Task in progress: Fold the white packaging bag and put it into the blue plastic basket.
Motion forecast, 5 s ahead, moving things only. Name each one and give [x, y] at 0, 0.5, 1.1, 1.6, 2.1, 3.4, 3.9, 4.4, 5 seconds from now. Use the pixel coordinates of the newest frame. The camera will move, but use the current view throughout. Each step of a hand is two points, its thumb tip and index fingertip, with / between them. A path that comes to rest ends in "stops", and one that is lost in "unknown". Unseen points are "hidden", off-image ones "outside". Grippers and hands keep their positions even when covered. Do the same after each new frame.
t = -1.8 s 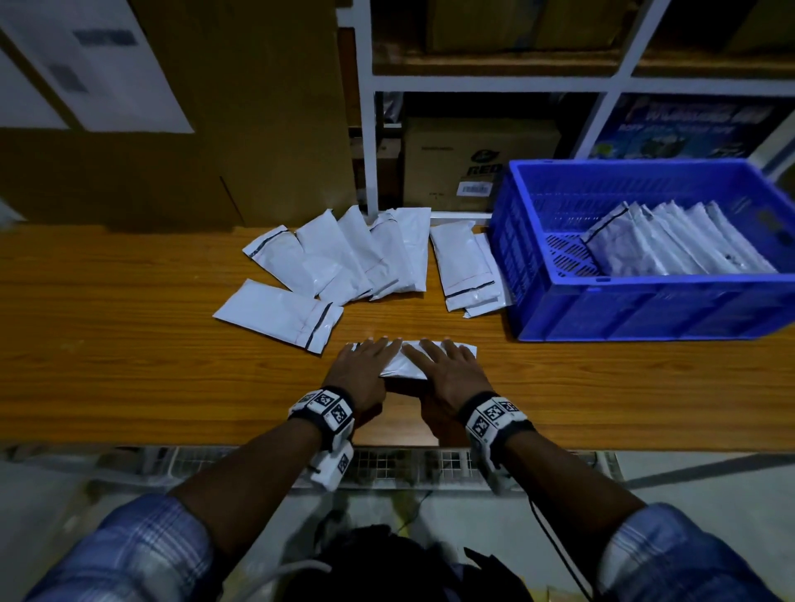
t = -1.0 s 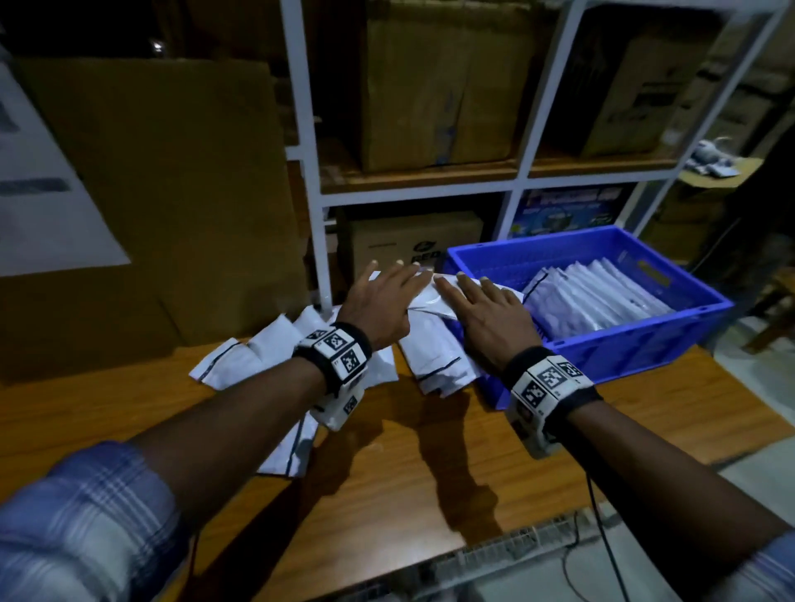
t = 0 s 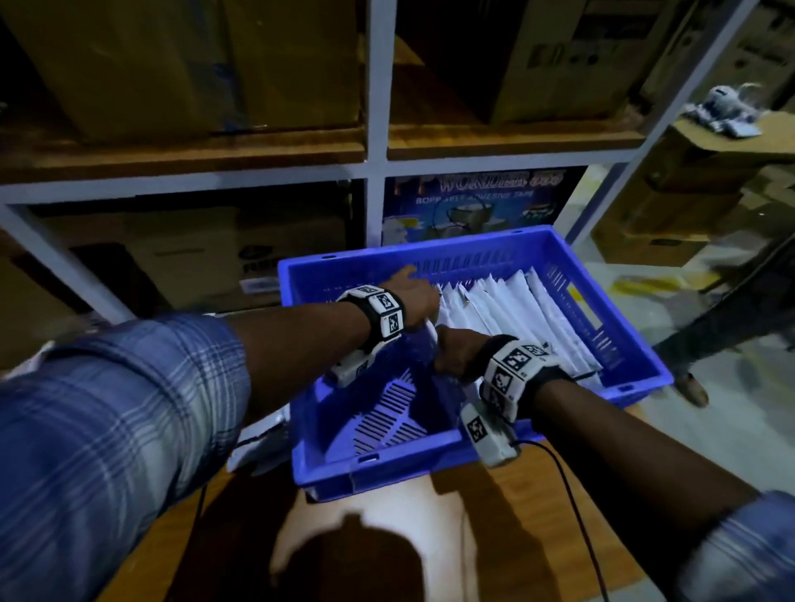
white packaging bag: [434, 338] [442, 368] [442, 376] [422, 348] stops
left hand: [412, 317]/[427, 320] [425, 319]/[427, 319] [418, 333]/[416, 333] [419, 319]/[409, 317] [224, 383]/[227, 320] outside outside/[9, 588] outside/[103, 601] outside/[105, 594]
right hand: [432, 366]/[438, 343] [416, 351]/[421, 344] [415, 354]/[426, 351] [410, 332]/[428, 337] [220, 379]/[228, 312] outside outside outside outside/[136, 597]

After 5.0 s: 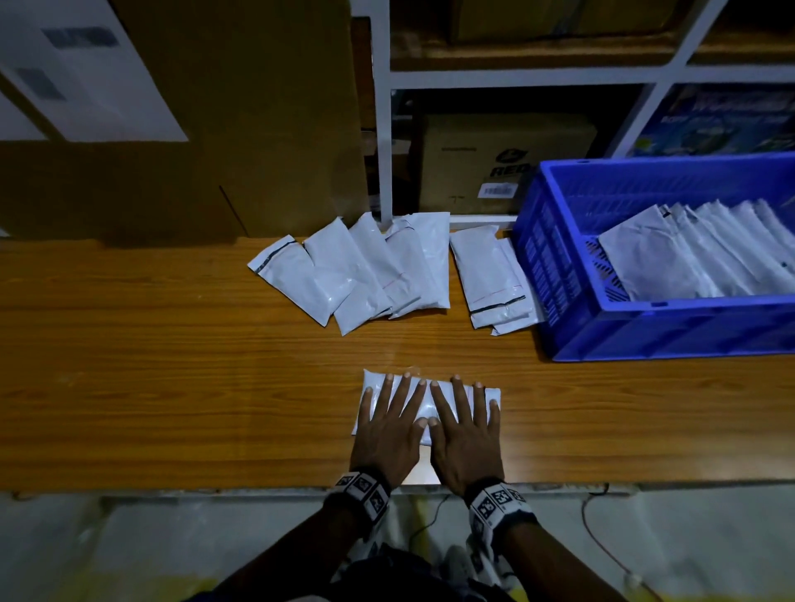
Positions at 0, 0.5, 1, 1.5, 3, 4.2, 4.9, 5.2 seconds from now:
left hand: [419, 417]/[416, 381] [422, 419]/[421, 384] [419, 418]/[419, 383] [420, 427]/[418, 389] [414, 422]/[411, 385] [418, 423]/[418, 384] [418, 427]/[411, 383] [419, 409]/[400, 362]
right hand: [437, 422]/[440, 386] [437, 419]/[437, 385] [436, 423]/[438, 387] [439, 419]/[439, 384] [427, 425]/[427, 388] [434, 420]/[434, 385] [444, 432]/[439, 371] [453, 394]/[445, 373]

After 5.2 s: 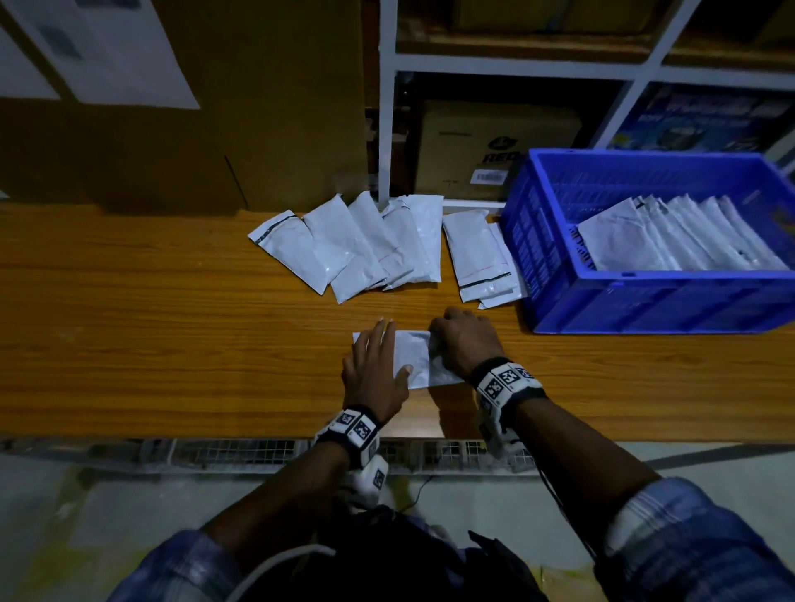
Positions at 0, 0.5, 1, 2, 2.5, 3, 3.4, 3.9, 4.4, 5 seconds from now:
left hand: [410, 367]/[393, 324] [388, 385]/[398, 362] [411, 376]/[410, 342] [403, 377]/[403, 342] [405, 374]/[404, 343] [410, 375]/[404, 343] [409, 385]/[408, 348] [416, 380]/[415, 350] [412, 377]/[408, 344] [413, 388]/[403, 349]
right hand: [441, 355]/[435, 336] [435, 383]/[425, 343] [422, 380]/[425, 349] [417, 370]/[419, 341] [429, 365]/[433, 335] [422, 377]/[425, 347] [431, 369]/[435, 339] [428, 378]/[435, 348] [426, 378]/[429, 348] [425, 378]/[427, 347]

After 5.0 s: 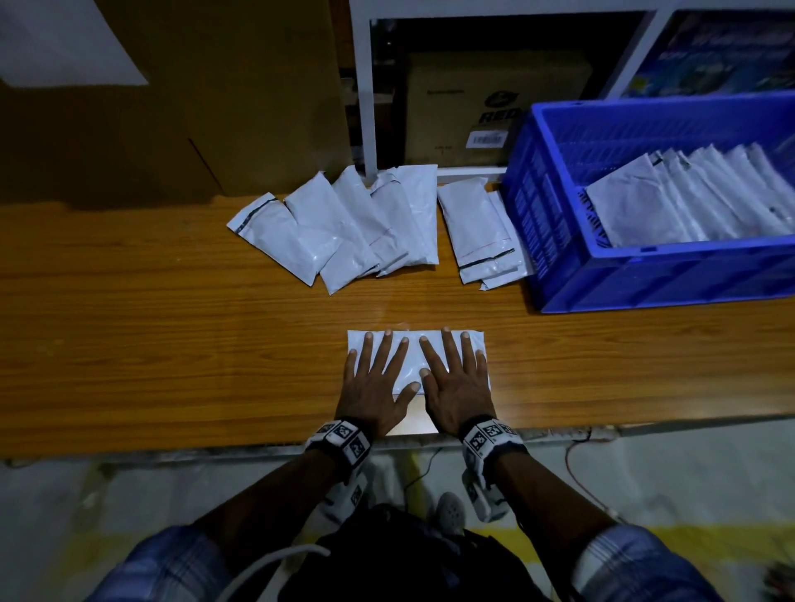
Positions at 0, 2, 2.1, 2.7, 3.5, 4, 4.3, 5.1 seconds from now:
white packaging bag with black stripe: [417, 361] [633, 89] [664, 103] [647, 194] [642, 209] [644, 220] [654, 212] [640, 207]
left hand: [414, 383]/[401, 341] [586, 89]/[634, 50] [633, 83]/[659, 76] [633, 159]/[628, 168] [629, 173]/[635, 167] [618, 202]/[612, 200] unknown
right hand: [426, 371]/[427, 338] [648, 140]/[646, 69] [665, 141]/[665, 103] [657, 177]/[650, 175] [633, 199]/[621, 199] [644, 202]/[635, 209] [646, 203]/[636, 212] [686, 136]/[676, 141]

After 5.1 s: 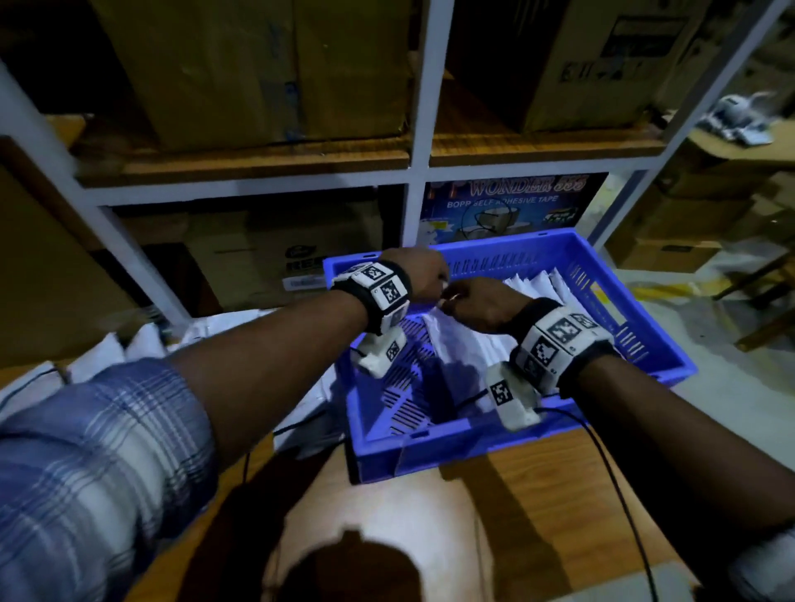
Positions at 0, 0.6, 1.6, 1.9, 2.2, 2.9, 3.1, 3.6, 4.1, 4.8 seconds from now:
white packaging bag with black stripe: [308, 416] [308, 416] [273, 378] [282, 380] [254, 417] [204, 588] outside outside outside [203, 601]
left hand: [442, 286]/[442, 285] [183, 511]/[189, 447] [249, 404]/[260, 364] [256, 401]/[272, 358] [229, 433]/[266, 375] outside/[176, 544] outside/[171, 577] outside/[174, 567] outside/[178, 572] outside/[190, 556]
right hand: [443, 305]/[445, 302] [161, 523]/[183, 447] [280, 409]/[302, 362] [289, 403]/[311, 357] [230, 450]/[264, 416] outside/[185, 548] outside/[179, 575] outside/[200, 572] outside/[200, 564] outside/[202, 558]

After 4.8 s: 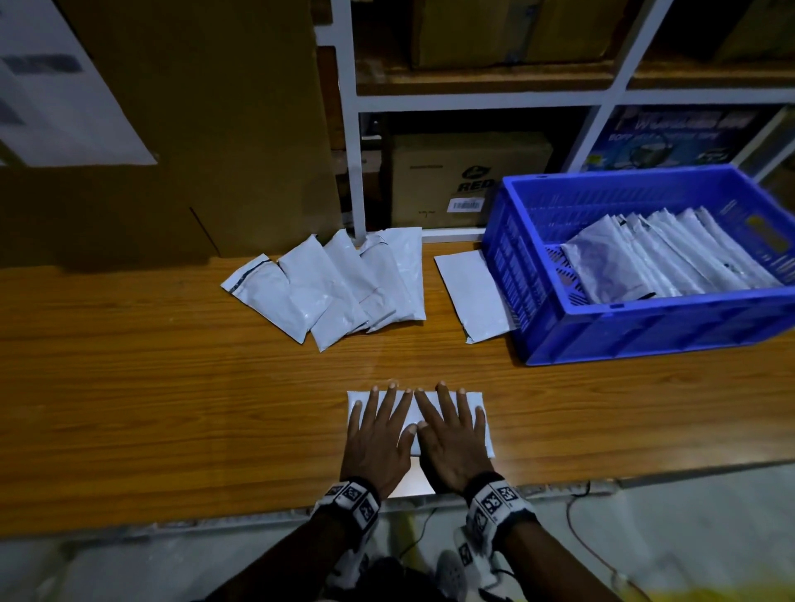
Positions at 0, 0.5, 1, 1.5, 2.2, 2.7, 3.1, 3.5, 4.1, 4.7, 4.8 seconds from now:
white packaging bag with black stripe: [419, 423] [418, 423] [419, 423] [418, 422] [418, 423] [419, 421] [419, 421] [417, 420] [418, 422] [416, 389] [412, 401]
left hand: [408, 423]/[404, 392] [405, 425]/[402, 392] [418, 428]/[409, 394] [413, 427]/[405, 392] [416, 424]/[413, 391] [413, 427]/[411, 392] [410, 428]/[407, 394] [406, 428]/[401, 389] [415, 438]/[402, 397] [388, 409]/[401, 384] [386, 428]/[398, 405]
right hand: [426, 422]/[422, 390] [422, 426]/[420, 394] [434, 431]/[424, 391] [431, 425]/[428, 392] [427, 422]/[425, 388] [426, 425]/[425, 390] [425, 422]/[420, 388] [422, 421]/[420, 389] [435, 436]/[425, 381] [436, 402]/[434, 374] [430, 428]/[429, 384]

